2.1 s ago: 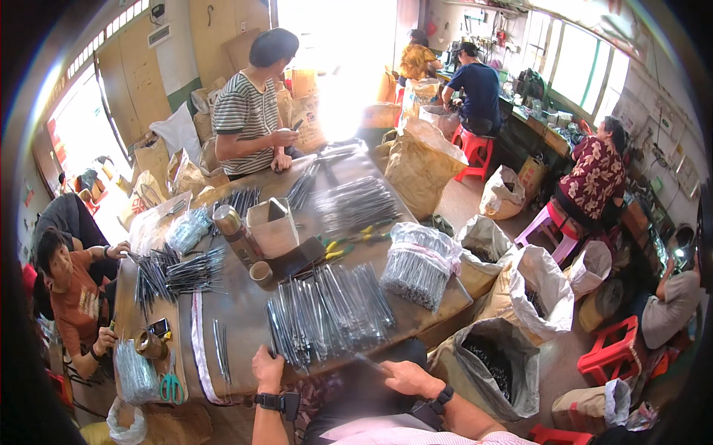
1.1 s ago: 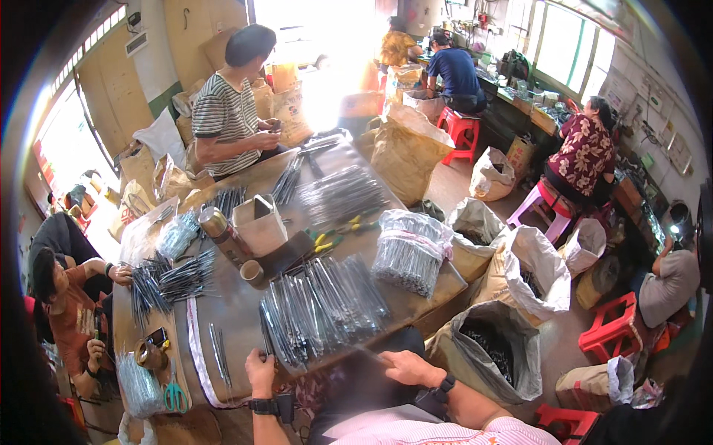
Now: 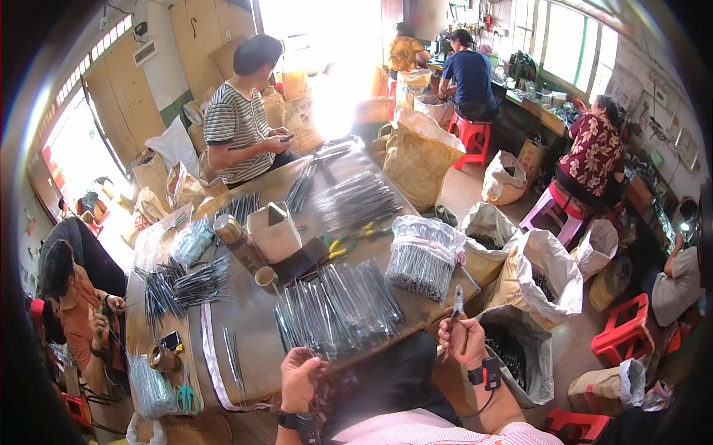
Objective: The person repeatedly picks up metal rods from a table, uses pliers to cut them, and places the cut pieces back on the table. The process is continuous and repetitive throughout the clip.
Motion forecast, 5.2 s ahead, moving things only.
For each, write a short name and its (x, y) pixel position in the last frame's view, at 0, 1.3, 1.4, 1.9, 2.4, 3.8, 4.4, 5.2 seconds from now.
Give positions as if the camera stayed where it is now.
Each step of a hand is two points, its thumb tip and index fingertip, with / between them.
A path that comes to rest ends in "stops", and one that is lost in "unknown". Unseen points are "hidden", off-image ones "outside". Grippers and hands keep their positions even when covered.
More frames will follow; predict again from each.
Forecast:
pliers with brown handles: (457, 316) (456, 279) (458, 279) (454, 292) (449, 298) (400, 337) (383, 348) (409, 335)
thin V-shaped metal rod: (285, 323) (314, 353) hidden hidden hidden (388, 342) (366, 361) (389, 362)
left hand: (316, 359)/(310, 352) (337, 373)/(331, 367) (339, 372)/(333, 367) (345, 375)/(338, 369) (360, 378)/(356, 372) (365, 375)/(357, 375) (360, 374)/(356, 372) (375, 387)/(379, 375)
right hand: (464, 323)/(449, 312) (444, 288)/(449, 283) (444, 284)/(449, 282) (456, 283)/(453, 284) (448, 289)/(447, 291) (378, 355)/(381, 351) (365, 363)/(368, 355) (396, 344)/(394, 336)

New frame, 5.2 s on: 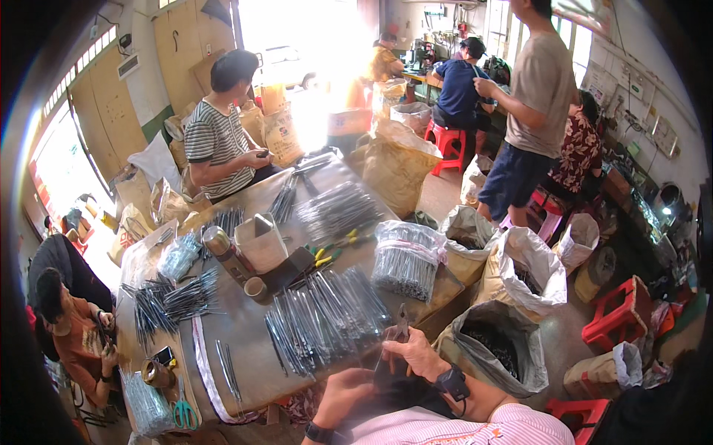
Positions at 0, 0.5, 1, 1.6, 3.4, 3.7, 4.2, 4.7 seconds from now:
pliers with brown handles: (399, 334) (397, 338) (393, 341) (387, 351) (421, 349) (425, 342) (405, 353) (412, 349)
thin V-shaped metal rod: (382, 362) (380, 363) (378, 362) hidden (372, 374) (372, 371) (381, 374) (384, 372)
left hand: (371, 387)/(373, 375) (371, 386)/(372, 376) (376, 386)/(373, 368) (368, 375)/(367, 373) (364, 369)/(364, 363) (364, 372)/(364, 366) (375, 368)/(377, 363) (376, 370)/(377, 366)
right hand: (387, 343)/(384, 336) (385, 348)/(382, 342) (381, 353)/(380, 351) (373, 362)/(374, 357) (428, 336)/(418, 342) (428, 343)/(417, 340) (407, 369)/(383, 356) (416, 352)/(396, 354)

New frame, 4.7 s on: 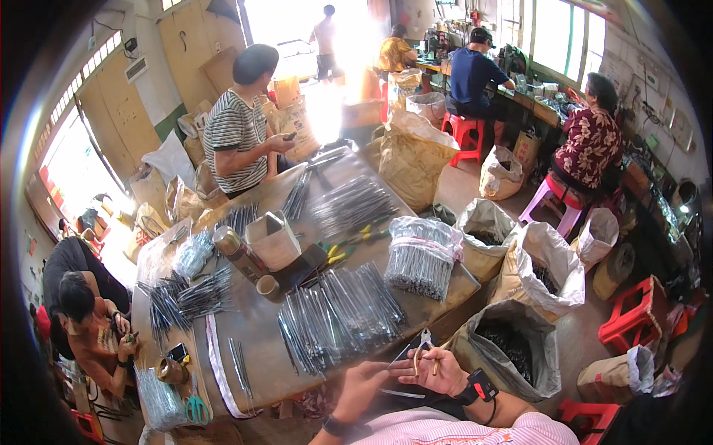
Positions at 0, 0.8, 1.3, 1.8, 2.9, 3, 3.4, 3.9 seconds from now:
pliers with brown handles: (423, 352) (428, 350) (430, 349) (414, 344) (468, 206) (452, 210) (454, 167) (466, 172)
thin V-shaped metal rod: (394, 374) (399, 375) (401, 376) (372, 379) (347, 376) (341, 375) (288, 357) (286, 356)
left hand: (386, 371)/(387, 367) (389, 373)/(390, 367) (393, 375)/(394, 368) (362, 372)/(364, 366) (333, 370)/(334, 367) (327, 369)/(328, 366) (282, 374)/(283, 372) (287, 375)/(282, 370)
right hand: (427, 354)/(407, 356) (431, 352)/(413, 357) (433, 350)/(414, 357) (423, 356)/(418, 360) (472, 217)/(455, 219) (456, 227)/(440, 230) (450, 172)/(437, 173) (469, 172)/(455, 173)

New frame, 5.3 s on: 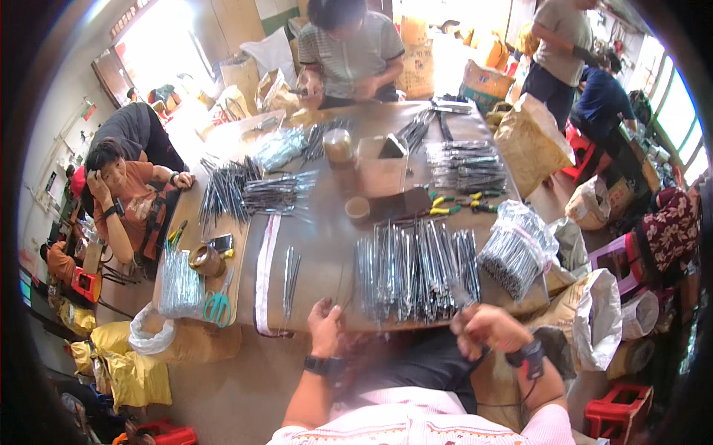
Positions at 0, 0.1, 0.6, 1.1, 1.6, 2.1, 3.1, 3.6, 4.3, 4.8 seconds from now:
pliers with brown handles: (465, 316) (444, 326) (432, 348) (434, 344) (432, 345) (447, 349) (445, 353) (446, 351) (443, 351) (430, 343)
thin V-shaped metal rod: (341, 291) (342, 291) (344, 294) (399, 339) (412, 344) (416, 349) (425, 358) (433, 355) (433, 353) (409, 333)
left hand: (338, 307)/(331, 299) (338, 307)/(331, 300) (338, 308)/(335, 301) (380, 331)/(380, 322) (400, 340)/(402, 333) (405, 344)/(408, 337) (416, 350)/(420, 340) (419, 350)/(424, 339) (420, 350)/(420, 336) (394, 348)/(396, 337)
right hand: (473, 325)/(461, 331) (450, 344)/(444, 352) (429, 361)/(429, 373) (431, 367)/(424, 360) (434, 372)/(422, 343) (444, 366)/(433, 337) (453, 372)/(448, 331) (454, 370)/(452, 330) (454, 366)/(448, 341) (443, 364)/(440, 340)

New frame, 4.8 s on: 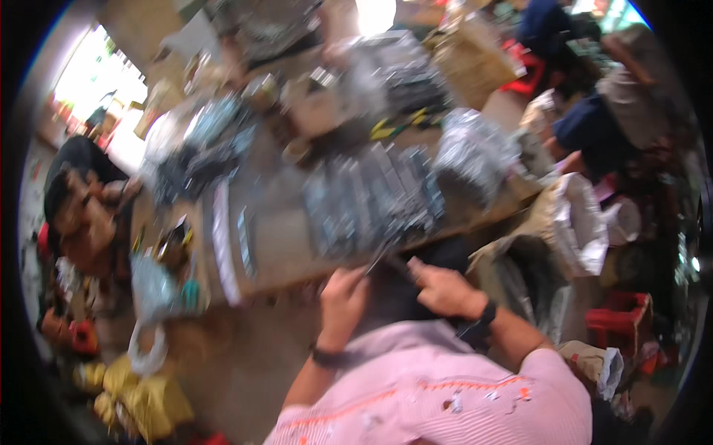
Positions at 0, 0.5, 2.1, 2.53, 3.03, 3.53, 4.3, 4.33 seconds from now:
pliers with brown handles: (403, 269) (481, 185) (417, 267) (413, 268) (461, 227) (454, 240) (514, 74) (516, 67)
thin V-shaped metal rod: (377, 261) (304, 231) (293, 233) (289, 232) (269, 223) stops
left hand: (365, 282)/(364, 270) (315, 257)/(311, 250) (297, 269)/(294, 264) (292, 264)/(288, 259) (269, 254)/(267, 252) (270, 251)/(265, 251) (272, 252)/(269, 257) (273, 251)/(270, 257)
right hand: (423, 289)/(413, 264) (500, 204)/(500, 162) (427, 283)/(428, 229) (424, 284)/(425, 232) (462, 246)/(478, 184) (479, 256)/(468, 183) (496, 103)/(521, 69) (500, 86)/(517, 63)

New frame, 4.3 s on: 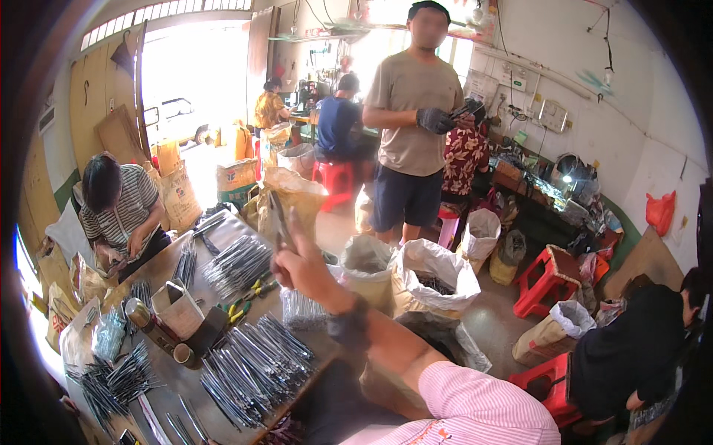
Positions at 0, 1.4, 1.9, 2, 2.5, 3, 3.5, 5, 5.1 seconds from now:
pliers with brown handles: (283, 228) (442, 157) (292, 428) (298, 436) (306, 422) (309, 418) (322, 377) (358, 338) (361, 328)
thin V-shaped metal rod: (193, 418) (196, 417) (196, 421) (193, 422) (185, 434) (186, 431) hidden hidden hidden
left hand: (210, 440)/outside (209, 437)/(206, 439) (209, 444)/(204, 441) outside/(203, 444) outside (218, 438)/(211, 439) (228, 425)/(221, 423) (230, 428)/(228, 427) (230, 429)/(228, 428)
right hand: (275, 254)/(286, 221) (431, 174)/(434, 161) (314, 426)/(303, 422) (319, 434)/(307, 432) (322, 425)/(305, 421) (326, 426)/(310, 420) (335, 389)/(312, 360) (350, 338)/(343, 339) (359, 329)/(350, 328)

